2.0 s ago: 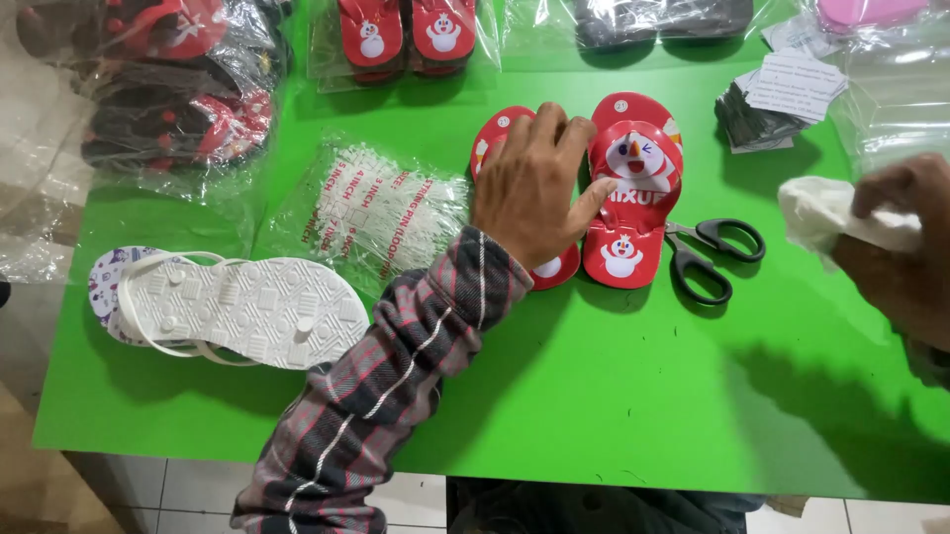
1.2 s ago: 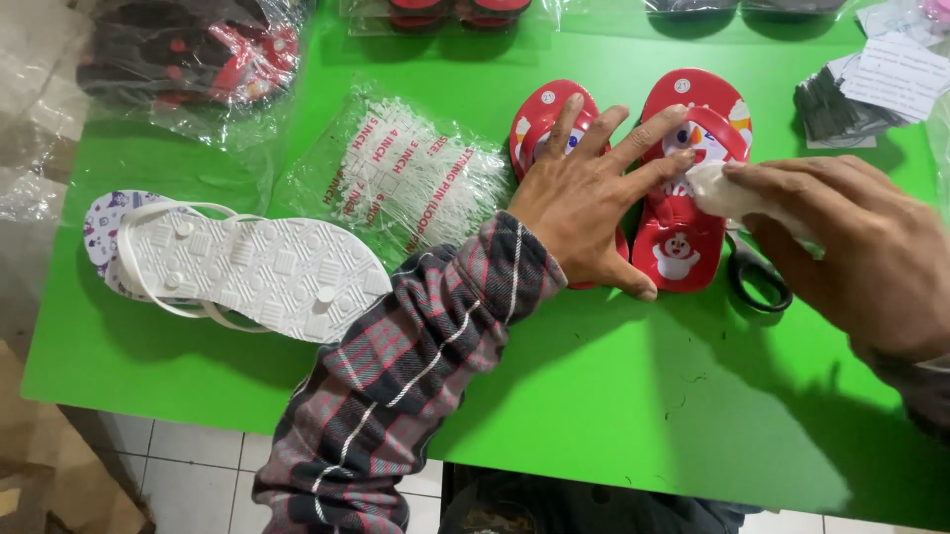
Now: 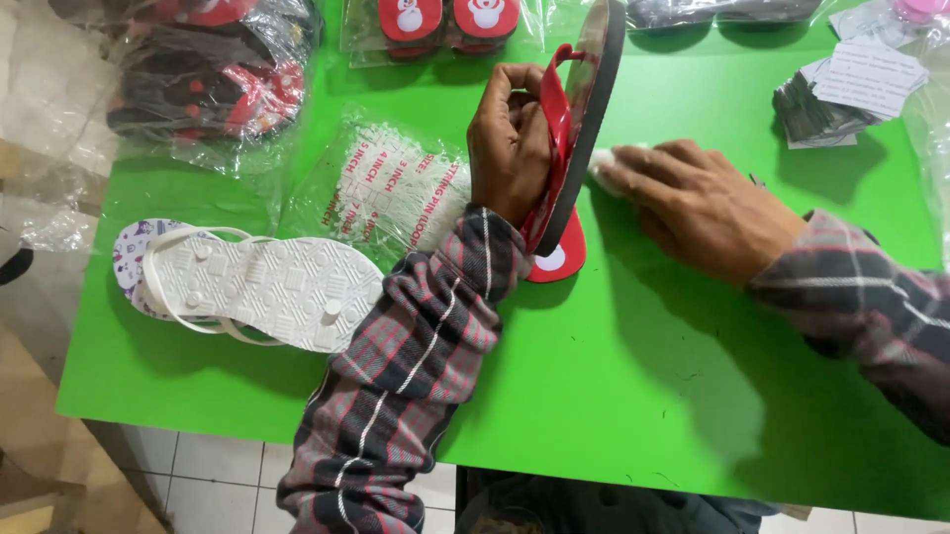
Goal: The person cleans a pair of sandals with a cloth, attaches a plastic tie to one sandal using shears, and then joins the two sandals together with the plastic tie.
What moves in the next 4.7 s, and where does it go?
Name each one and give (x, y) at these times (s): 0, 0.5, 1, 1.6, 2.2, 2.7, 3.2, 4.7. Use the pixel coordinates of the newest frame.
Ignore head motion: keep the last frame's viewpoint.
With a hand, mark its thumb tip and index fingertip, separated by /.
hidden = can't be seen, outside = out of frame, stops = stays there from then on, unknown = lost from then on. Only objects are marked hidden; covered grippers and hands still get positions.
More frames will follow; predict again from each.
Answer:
red snowman flip-flop: (579, 126) (605, 145) (632, 170) (686, 238) (678, 236) (676, 233) (709, 242) (709, 242)
red snowman flip-flop: (549, 230) (549, 230) (549, 230) (549, 230) (549, 230) (549, 230) (581, 251) (576, 250)
white cloth: (612, 169) (712, 285) (772, 433) (702, 140) (749, 175) (738, 120) (566, 152) (577, 118)
left hand: (547, 100)/(548, 91) (555, 108)/(571, 103) (626, 162)/(627, 117) (698, 362)/(708, 267) (698, 355)/(703, 265) (702, 365)/(702, 268) (626, 305)/(556, 175) (604, 322)/(531, 170)
right hand: (642, 215)/(599, 169) (777, 303)/(723, 282) (811, 430)/(759, 412) (731, 157)/(703, 121) (797, 164)/(755, 167) (774, 122)/(746, 110) (597, 161)/(571, 145) (601, 128)/(581, 118)

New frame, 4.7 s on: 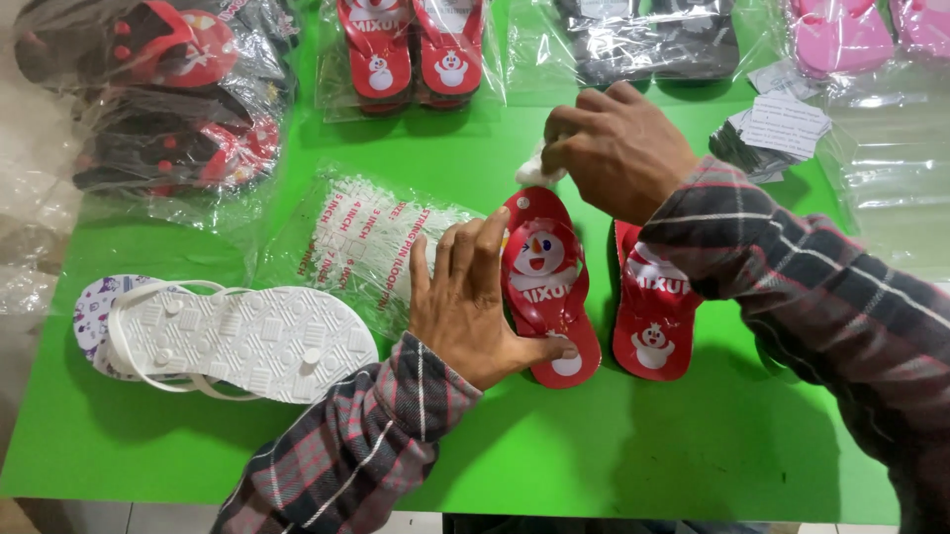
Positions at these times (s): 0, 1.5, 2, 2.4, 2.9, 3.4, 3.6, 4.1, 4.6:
red snowman flip-flop: (656, 282) (656, 282) (656, 282) (656, 282) (656, 282) (639, 299) (631, 306) stops
white cloth: (540, 166) (677, 267) (651, 381) (663, 369) (744, 241) (711, 278) (708, 286) (657, 191) (623, 197)
left hand: (579, 355)/(501, 215) (578, 382)/(524, 211) (624, 387)/(637, 256) (630, 393)/(648, 275) (588, 293)/(536, 206) (600, 317)/(564, 217) (605, 314)/(564, 215) (612, 291)/(574, 286) (605, 285)/(577, 282)
right hand: (562, 174)/(543, 166) (703, 303)/(686, 272) (699, 411)/(657, 392) (709, 391)/(669, 376) (760, 265)/(744, 221) (719, 301)/(704, 259) (720, 312)/(701, 277) (684, 208)/(659, 184) (645, 212)/(629, 204)

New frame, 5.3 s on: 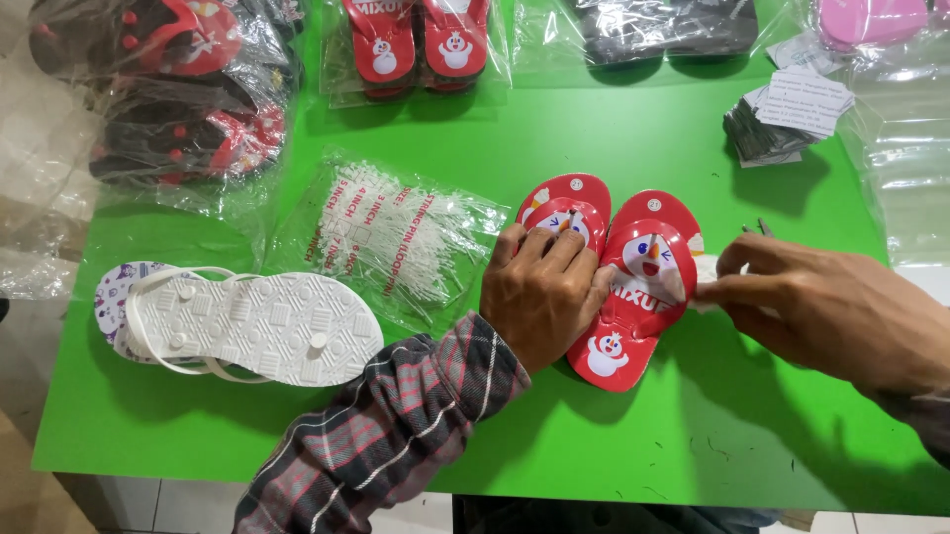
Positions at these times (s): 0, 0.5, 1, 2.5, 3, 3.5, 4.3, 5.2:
red snowman flip-flop: (637, 292) (637, 303) (637, 303) (637, 303) (637, 303) (637, 303) (620, 296) (594, 165)
red snowman flip-flop: (560, 268) (557, 270) (547, 267) (561, 266) (556, 265) (555, 268) (552, 235) (481, 141)
white cloth: (710, 274) (651, 160) (533, 188) (582, 130) (623, 140) (654, 147) (665, 120) (683, 402)
left hand: (614, 269)/(586, 264) (583, 317)/(540, 272) (543, 327)/(503, 242) (553, 319)/(497, 270) (556, 320)/(503, 258) (560, 372)/(543, 206) (599, 251)/(570, 237) (537, 115)/(498, 161)
right hand: (729, 315)/(686, 296) (696, 173)/(663, 151) (560, 184)/(541, 202) (603, 108)/(573, 128) (650, 127)/(618, 130) (681, 132)/(659, 135) (688, 129)/(672, 104) (728, 417)/(681, 411)

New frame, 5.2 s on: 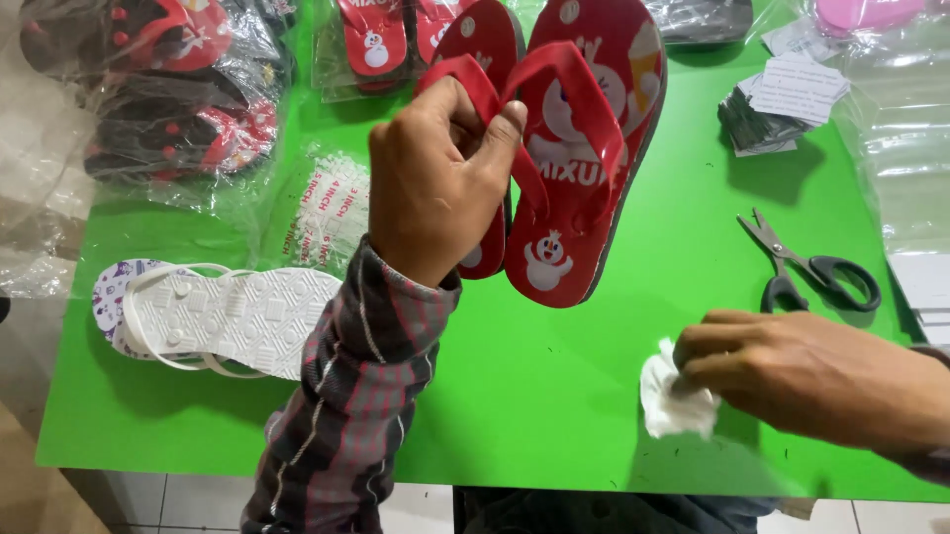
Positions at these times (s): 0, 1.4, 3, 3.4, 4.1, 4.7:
red snowman flip-flop: (579, 156) (603, 234) (614, 226) (614, 226) (614, 226) (612, 239)
red snowman flip-flop: (468, 133) (515, 222) (527, 220) stops
white cloth: (677, 393) (816, 402) (838, 426) (893, 442) (723, 196) (769, 189)
black-handled scissors: (799, 268) (799, 268) (612, 291) (581, 241) (398, 140) (445, 159)
left hand: (522, 106)/(484, 153) (583, 198)/(533, 215) (569, 300)/(580, 268) (496, 231)/(495, 215) (348, 138)/(344, 133) (502, 194)/(487, 186)
right hand: (722, 408)/(674, 402) (850, 416)/(821, 398) (862, 446)/(848, 424) (899, 453)/(878, 406) (711, 200)/(690, 166) (568, 230)/(569, 200)

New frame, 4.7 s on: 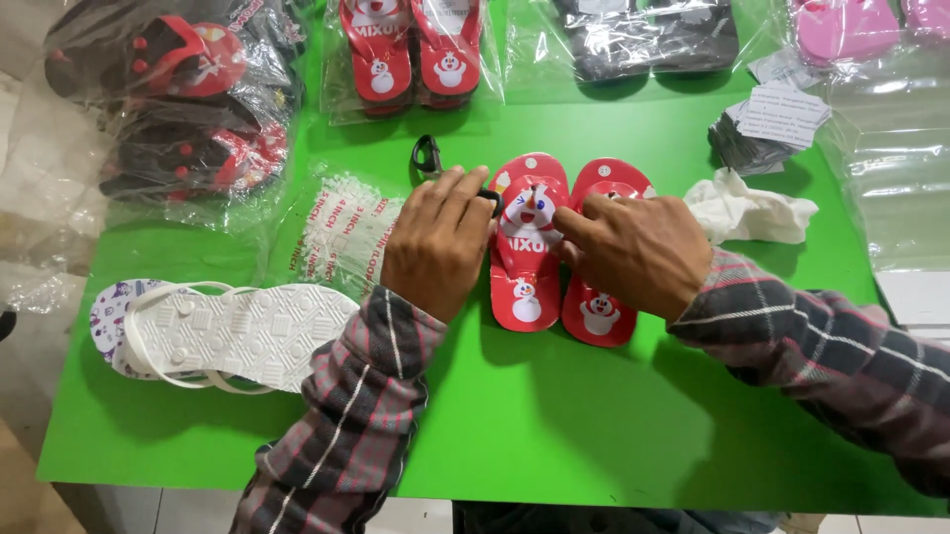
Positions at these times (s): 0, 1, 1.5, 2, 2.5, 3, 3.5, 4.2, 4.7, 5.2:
red snowman flip-flop: (606, 255) (643, 262) stops
red snowman flip-flop: (527, 243) (561, 263) (566, 265) (554, 264) stops
clear bag of white plastic ties: (349, 233) (349, 233) (349, 233) (349, 233) (349, 233) (352, 235) (355, 240) (368, 241) (358, 230) (355, 223)
left hand: (500, 212)/(486, 204) (590, 324)/(572, 224) (588, 312)/(570, 223) (483, 312)/(446, 248) (434, 293)/(452, 277) (462, 270)/(467, 279) (431, 284)/(432, 283) (449, 321)/(466, 323) (433, 285)/(433, 265) (395, 282)/(405, 257)
right hand: (564, 246)/(565, 218) (649, 256)/(637, 193) (779, 238)/(779, 165) (821, 246)/(818, 190) (678, 313)/(654, 277) (676, 314)/(658, 288) (672, 319)/(652, 295) (636, 353)/(616, 329) (476, 296)/(476, 283) (434, 297)/(427, 275)

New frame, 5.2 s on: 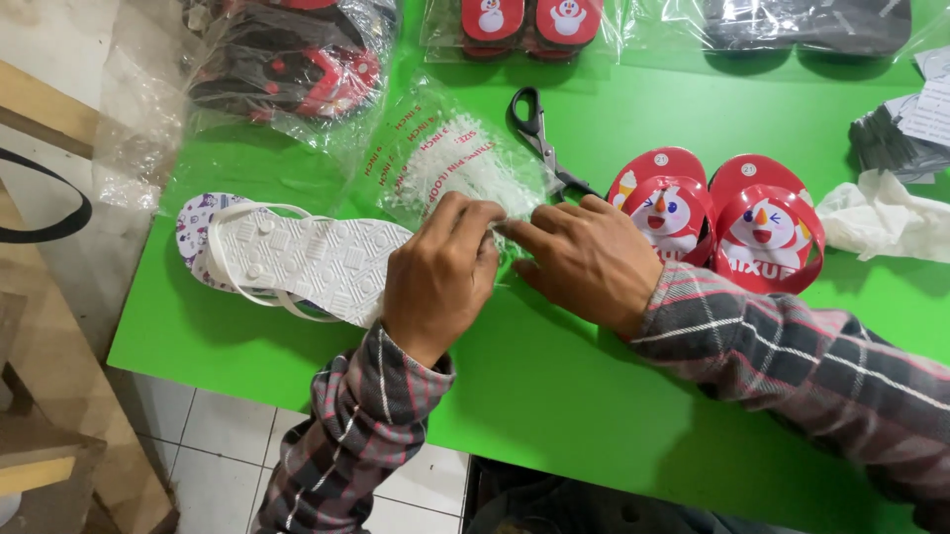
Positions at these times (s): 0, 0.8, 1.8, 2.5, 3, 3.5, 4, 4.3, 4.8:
clear bag of white plastic ties: (457, 171) (452, 167) (474, 185) (467, 183) (451, 175) stops
single thin white plastic tie: hidden hidden (580, 248) (641, 236) (793, 260) (756, 276) (667, 250) (578, 240) (555, 241)
left hand: (484, 239)/(502, 215) (487, 223)/(506, 197) (507, 236)/(505, 203) (484, 227)/(491, 189) (714, 257)/(721, 225) (707, 253)/(711, 228) (660, 217)/(662, 226) (551, 140)/(553, 165) (529, 142)/(529, 175)
right hand: (516, 262)/(515, 237) (511, 227)/(532, 227) (596, 256)/(620, 267) (704, 265)/(704, 256) (893, 276)/(853, 286) (846, 308)/(818, 320) (861, 270)/(863, 254) (852, 241)/(861, 221) (584, 198)/(569, 167)

